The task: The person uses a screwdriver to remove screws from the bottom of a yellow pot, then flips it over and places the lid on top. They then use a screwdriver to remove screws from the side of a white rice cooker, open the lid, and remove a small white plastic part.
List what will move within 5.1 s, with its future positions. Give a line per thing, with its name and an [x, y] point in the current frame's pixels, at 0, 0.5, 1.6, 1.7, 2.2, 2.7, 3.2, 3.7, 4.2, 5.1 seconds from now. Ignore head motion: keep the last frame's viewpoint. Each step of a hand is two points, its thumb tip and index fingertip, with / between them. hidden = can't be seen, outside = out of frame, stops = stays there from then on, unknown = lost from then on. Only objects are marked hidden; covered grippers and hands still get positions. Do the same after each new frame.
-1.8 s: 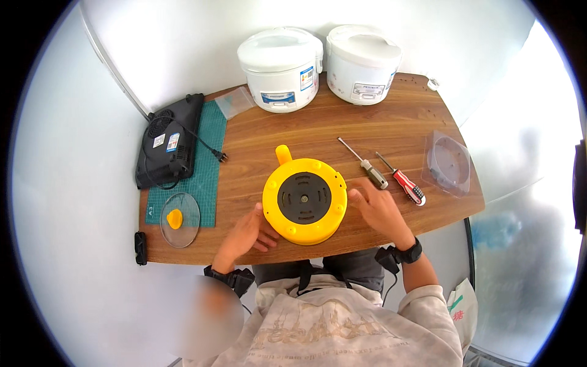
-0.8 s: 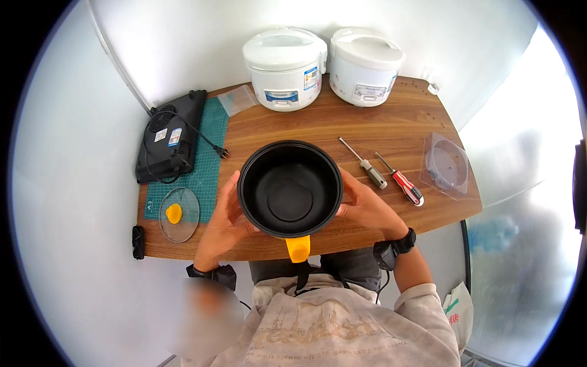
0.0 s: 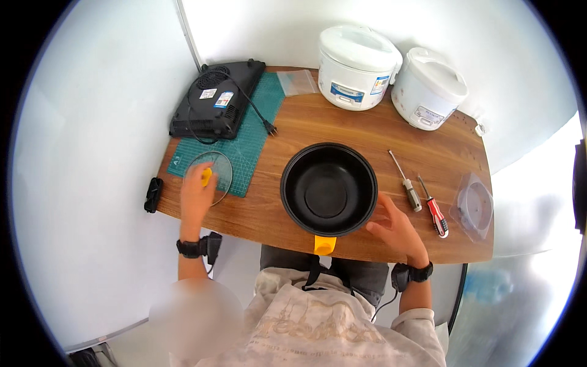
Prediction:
yellow electric pot: [328, 191] [328, 191] [328, 191] [328, 191] [328, 191] [328, 191] [331, 194] [245, 177] [184, 166] [186, 166]
glass lid with yellow knob: [209, 177] [212, 178] [338, 190] [339, 188] [340, 190] [338, 187] [332, 183] [237, 168] [175, 154] [173, 155]
left hand: [219, 179]/[214, 163] [208, 173]/[203, 168] [328, 189]/[325, 174] [330, 187]/[327, 172] [332, 189]/[330, 174] [328, 189]/[329, 171] [299, 191]/[293, 173] [206, 189]/[206, 177] [153, 170]/[158, 167] [152, 171]/[163, 169]
right hand: [367, 226]/[373, 190] [369, 233]/[370, 205] [370, 240]/[369, 215] [370, 240]/[370, 215] [369, 239]/[369, 215] [364, 238]/[369, 205] [345, 231]/[369, 177] [269, 211]/[275, 146] [197, 185]/[207, 133] [244, 182]/[242, 145]

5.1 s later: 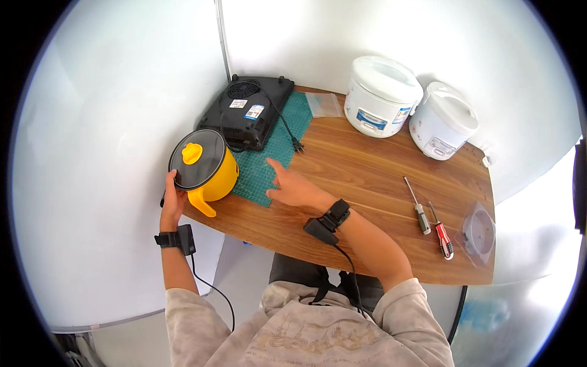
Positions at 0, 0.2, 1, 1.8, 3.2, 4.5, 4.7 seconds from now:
white rice cooker with grey panel: [443, 121] [443, 121] [443, 121] [443, 121] [443, 121] [435, 143] [426, 148]
left hand: [173, 170]/[183, 170] [173, 169]/[186, 167] [170, 169]/[183, 167] [171, 196]/[176, 192] [361, 160]/[373, 134] [364, 200]/[371, 183] [368, 207]/[376, 192]
right hand: [267, 194]/[269, 158] [272, 195]/[273, 162] [363, 129]/[362, 114] [398, 83]/[406, 80] [403, 100]/[405, 92] [450, 128]/[460, 136] [441, 134]/[452, 141]

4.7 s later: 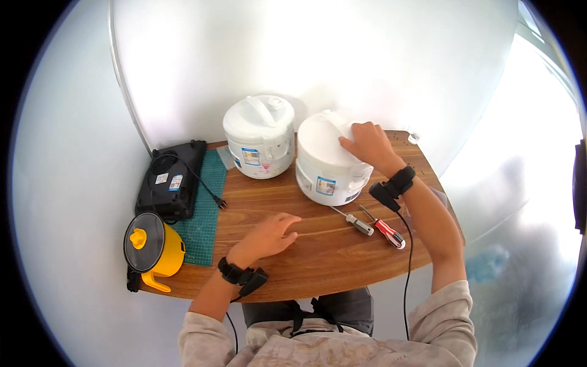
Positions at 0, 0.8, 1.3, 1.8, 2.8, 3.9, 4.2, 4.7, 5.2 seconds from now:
white rice cooker with grey panel: [333, 159] [304, 200] [299, 203] [297, 202] [298, 203] [299, 201] [299, 200] [296, 200] [287, 196]
stars-and-stripes screwdriver: [386, 230] [386, 230] [386, 230] [384, 228] [371, 266] [369, 264] [372, 265] [373, 256] [365, 245]
left hand: [295, 236]/[298, 219] [286, 179]/[291, 166] [312, 190]/[311, 172] [310, 192]/[305, 168] [311, 197]/[306, 174] [311, 198]/[306, 173] [310, 195]/[305, 172] [308, 195]/[304, 171] [293, 181]/[291, 161]
right hand: [340, 140]/[357, 140] [301, 191]/[321, 186] [380, 216]/[384, 209] [386, 238]/[391, 229] [381, 278]/[386, 266] [376, 274]/[386, 263] [382, 276]/[390, 263] [392, 264]/[392, 256] [373, 264]/[383, 252]

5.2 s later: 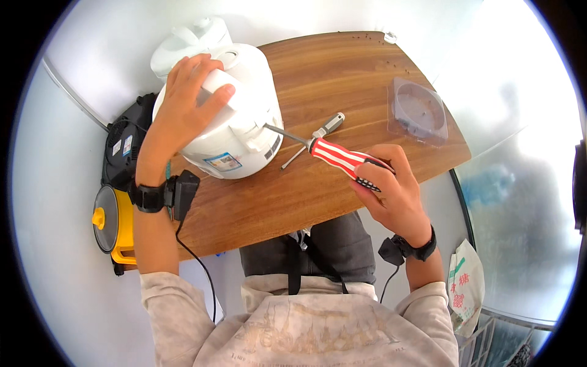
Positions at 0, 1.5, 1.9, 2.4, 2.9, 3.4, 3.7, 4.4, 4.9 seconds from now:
stars-and-stripes screwdriver: [333, 155] [341, 144] [338, 148] [335, 149] [337, 153] [337, 151] [333, 153] [338, 151] [340, 150]
left hand: [222, 90]/[217, 68] [229, 92]/[221, 68] [229, 89]/[219, 67] [226, 87]/[216, 67] [232, 89]/[218, 66] [226, 85]/[216, 62] [251, 155]/[246, 146] [310, 134]/[317, 141] [305, 133]/[314, 129]
right hand: [352, 182]/[361, 162] [370, 155]/[384, 133] [374, 159]/[387, 133] [364, 165]/[381, 136] [357, 174]/[373, 146] [356, 175]/[363, 155] [356, 179]/[356, 161] [361, 174]/[364, 143] [368, 152]/[378, 140]

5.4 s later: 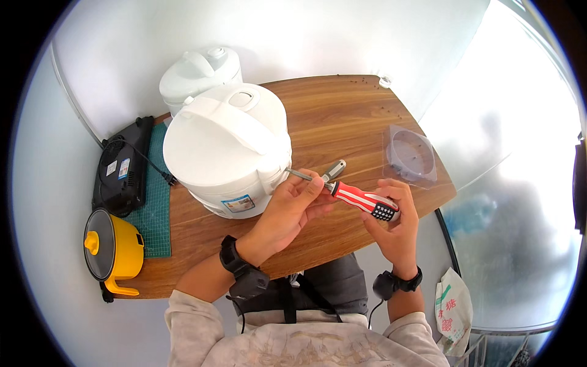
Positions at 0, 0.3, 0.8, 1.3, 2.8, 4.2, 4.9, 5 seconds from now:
stars-and-stripes screwdriver: [348, 195] [349, 199] [353, 209] [362, 223] [361, 215] [356, 174] [371, 190] [371, 190]
left hand: [315, 176]/[323, 180] [318, 180]/[322, 182] [328, 191]/[332, 186] [324, 191]/[333, 185] [318, 239]/[305, 241] [228, 235]/[225, 236] [235, 147]/[233, 141] [242, 142]/[239, 137]
right hand: [362, 214]/[376, 192] [360, 219]/[371, 195] [358, 230]/[364, 206] [369, 243]/[373, 222] [345, 221]/[344, 212] [359, 185]/[361, 165] [260, 186]/[288, 144] [262, 186]/[287, 147]

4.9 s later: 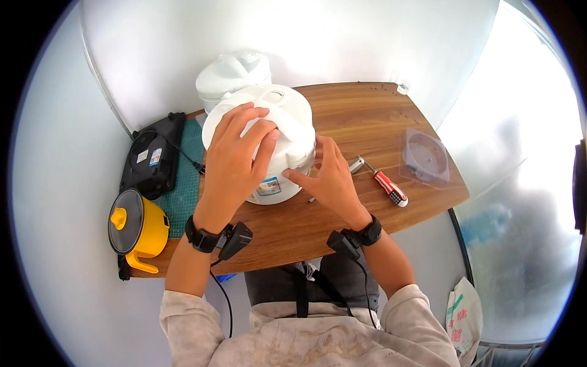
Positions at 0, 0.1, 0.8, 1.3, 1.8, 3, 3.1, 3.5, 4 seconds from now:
small white plastic hinge cover: [302, 162] [301, 159] [307, 215] [296, 222] [281, 224] [266, 228] [263, 230] [224, 229] [210, 227]
left hand: [269, 134]/[267, 129] [274, 132]/[271, 128] [288, 223]/[292, 215] [283, 235]/[287, 225] [268, 234]/[268, 227] [252, 231]/[246, 227] [248, 232]/[242, 227] [216, 238]/[210, 234] [205, 240]/[200, 238]
right hand: [287, 175]/[312, 140] [288, 174]/[311, 142] [309, 228]/[298, 197] [311, 206]/[283, 212] [299, 209]/[278, 215] [280, 217]/[264, 220] [276, 222]/[261, 223] [282, 235]/[271, 216] [313, 208]/[305, 189]

